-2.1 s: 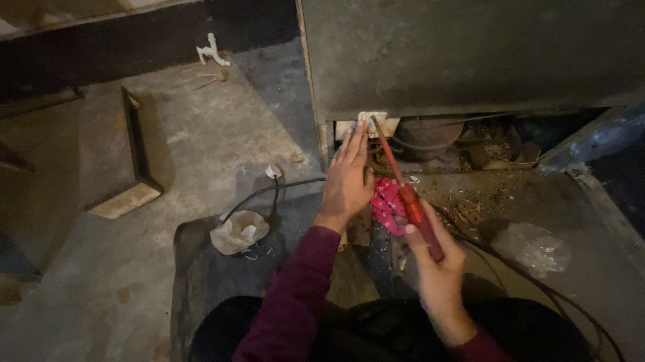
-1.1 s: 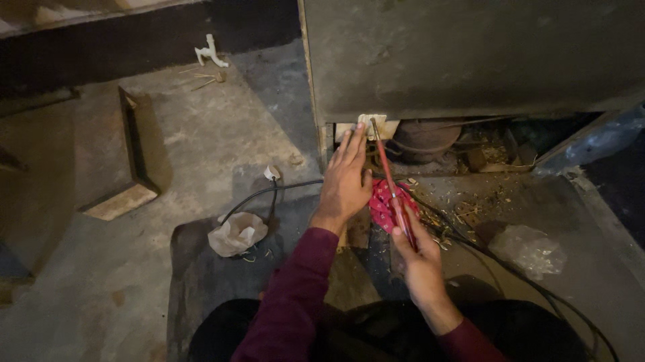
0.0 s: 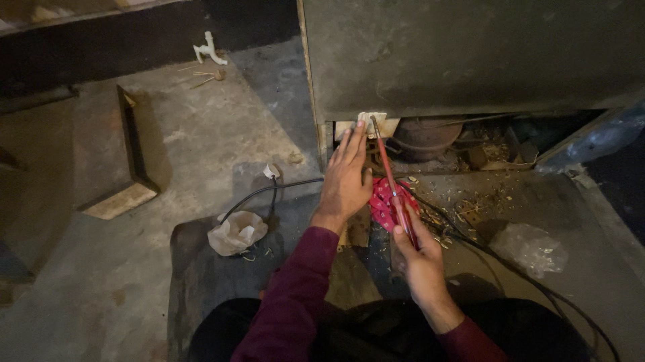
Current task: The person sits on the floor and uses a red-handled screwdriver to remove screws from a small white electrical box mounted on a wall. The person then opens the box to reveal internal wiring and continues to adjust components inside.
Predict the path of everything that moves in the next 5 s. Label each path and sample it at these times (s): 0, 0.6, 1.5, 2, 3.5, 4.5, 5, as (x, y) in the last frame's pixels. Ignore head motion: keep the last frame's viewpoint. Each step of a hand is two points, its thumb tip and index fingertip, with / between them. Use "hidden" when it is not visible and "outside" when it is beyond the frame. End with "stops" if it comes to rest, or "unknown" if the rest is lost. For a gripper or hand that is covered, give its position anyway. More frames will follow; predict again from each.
red-handled screwdriver: (393, 185) (391, 186) (389, 188) (389, 188) (399, 223) (392, 240) (389, 241)
brown piece of sandpaper: (359, 230) (359, 230) hidden hidden (355, 215) (362, 225) (364, 218)
left hand: (365, 173)/(361, 128) (367, 174)/(362, 129) (375, 160)/(392, 163) (389, 166)/(394, 168) (369, 218)/(372, 219) (364, 237)/(365, 235) (377, 239)/(373, 239)
right hand: (396, 229)/(398, 201) (393, 226)/(398, 199) (388, 231)/(408, 200) (386, 227)/(395, 198) (410, 238)/(411, 224) (411, 251)/(405, 232) (409, 256)/(403, 237)

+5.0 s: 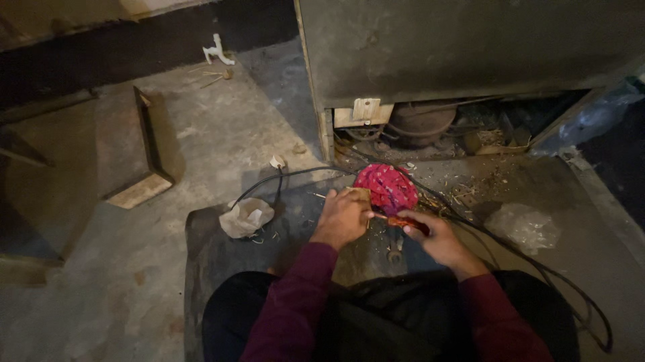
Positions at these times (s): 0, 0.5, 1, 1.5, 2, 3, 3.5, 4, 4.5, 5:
red-handled screwdriver: (384, 218) (382, 221) (378, 226) (391, 174) (388, 170) (385, 168) (384, 168) (388, 174) (383, 169) (387, 166)
brown piece of sandpaper: (360, 196) (357, 196) (353, 199) (348, 202) stops
left hand: (372, 216)/(368, 216) (372, 219)/(371, 220) (377, 220)/(375, 220) (385, 189)/(385, 172) (385, 189)/(389, 176) (387, 185)/(389, 179) (394, 178)/(397, 175) (390, 182)/(391, 172) (394, 178)/(397, 177) (388, 178)/(394, 182)
right hand: (403, 231)/(397, 214) (403, 228)/(397, 219) (400, 232)/(390, 241) (404, 215)/(400, 200) (401, 210)/(394, 195) (391, 201)/(390, 197) (386, 205)/(403, 191) (408, 201)/(391, 208) (390, 199)/(392, 185) (400, 203)/(401, 200)

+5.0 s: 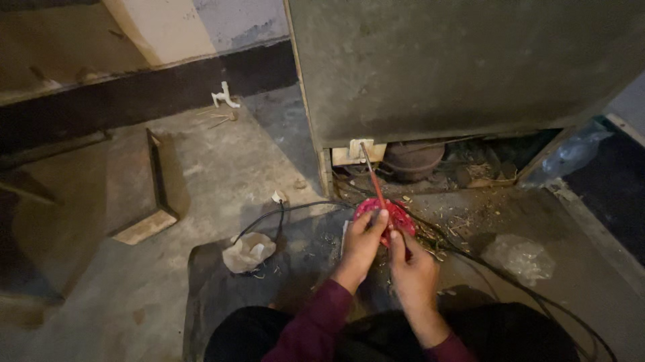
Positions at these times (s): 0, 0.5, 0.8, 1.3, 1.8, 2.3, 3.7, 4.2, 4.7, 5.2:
red-handled screwdriver: (381, 201) (386, 212) (384, 203) (386, 211) (384, 210) (379, 210) (380, 213) stops
left hand: (383, 212)/(388, 216) (386, 222)/(390, 216) (393, 217)/(393, 213) (385, 222)/(391, 215) (386, 222)/(390, 216) (389, 222)/(391, 217) (386, 221)/(388, 210) (384, 224)/(378, 205) (383, 225)/(386, 215) (380, 225)/(378, 206)
right hand: (394, 236)/(396, 233) (408, 235)/(389, 232) (399, 235)/(408, 228) (408, 234)/(388, 244) (413, 232)/(386, 240) (402, 239)/(380, 248) (403, 236)/(384, 245) (403, 237)/(380, 248) (398, 239)/(382, 244) (397, 238)/(378, 245)

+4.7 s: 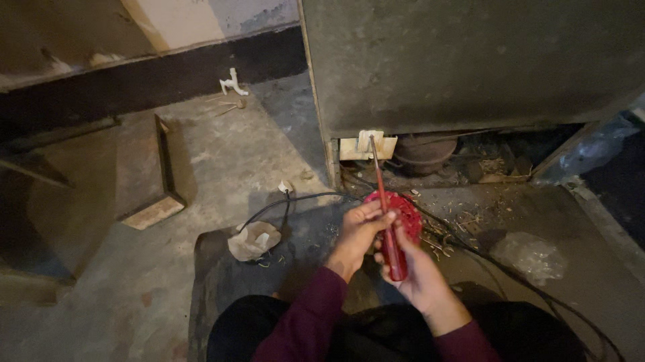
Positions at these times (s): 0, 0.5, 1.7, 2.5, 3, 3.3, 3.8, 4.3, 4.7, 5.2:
right hand: (406, 232)/(389, 237) (405, 232)/(385, 237) (411, 230)/(393, 237) (390, 242)/(395, 232) (396, 238)/(393, 232) (394, 235)/(393, 230) (399, 232)/(392, 229) (388, 236)/(393, 235) (400, 235)/(385, 239) (399, 234)/(383, 239)

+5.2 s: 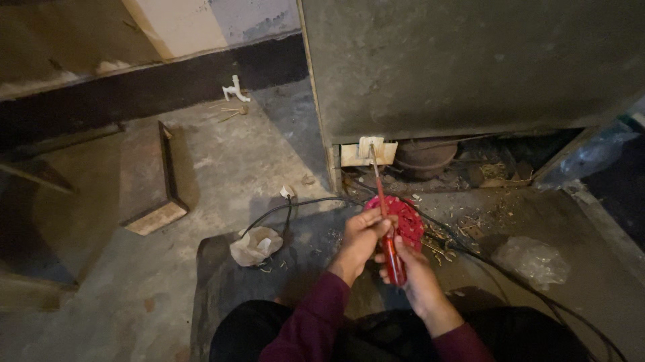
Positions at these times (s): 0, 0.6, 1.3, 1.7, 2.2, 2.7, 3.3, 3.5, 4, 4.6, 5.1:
red-handled screwdriver: (384, 212) (384, 219) (387, 236) (404, 227) (418, 220) (422, 217) (412, 234) stops
white electrical box with wiring: (369, 153) (369, 153) (369, 153) (368, 156) (368, 160) (366, 195) (363, 208) stops
left hand: (388, 220)/(395, 212) (394, 229)/(395, 221) (389, 240)/(392, 234) (370, 171)/(359, 156) (363, 184)/(366, 180) (363, 238)/(364, 225) (355, 253)/(356, 234) (364, 261)/(362, 240) (364, 245)/(359, 231) (369, 251)/(368, 240) (362, 259)/(375, 221)
right hand: (401, 239)/(384, 243) (398, 245)/(388, 243) (399, 257)/(386, 257) (411, 249)/(401, 255) (428, 247)/(414, 245) (431, 240)/(420, 244) (426, 256)/(426, 255) (420, 254)/(422, 254) (419, 254)/(419, 247) (417, 254)/(428, 243) (421, 257)/(428, 240)

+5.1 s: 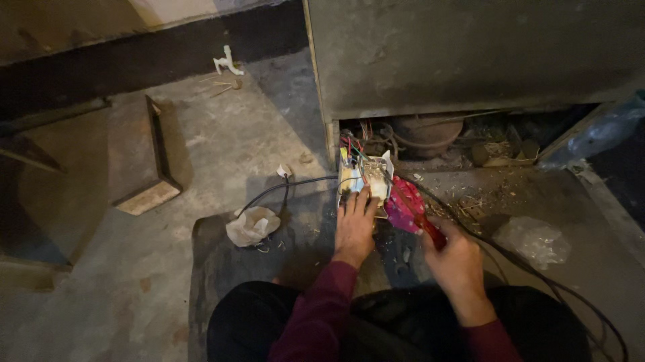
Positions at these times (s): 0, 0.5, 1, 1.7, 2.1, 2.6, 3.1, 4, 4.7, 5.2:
red-handled screwdriver: (411, 210) (404, 211) (407, 211) (405, 210) (406, 210) (410, 207) (421, 201) (393, 215) stops
left hand: (363, 237)/(376, 198) (370, 240)/(379, 199) (367, 240)/(379, 206) (367, 236)/(377, 206) (368, 239)/(380, 211) (370, 238)/(375, 207) (370, 233)/(377, 210) (367, 230)/(375, 209) (370, 234)/(377, 210) (368, 206)/(370, 197)
right hand: (424, 234)/(432, 217) (411, 238)/(422, 224) (411, 237)/(422, 218) (406, 236)/(415, 217) (408, 235)/(419, 214) (410, 230)/(421, 210) (421, 226)/(432, 204) (404, 251)/(409, 227) (400, 244)/(408, 220) (400, 238)/(409, 215)

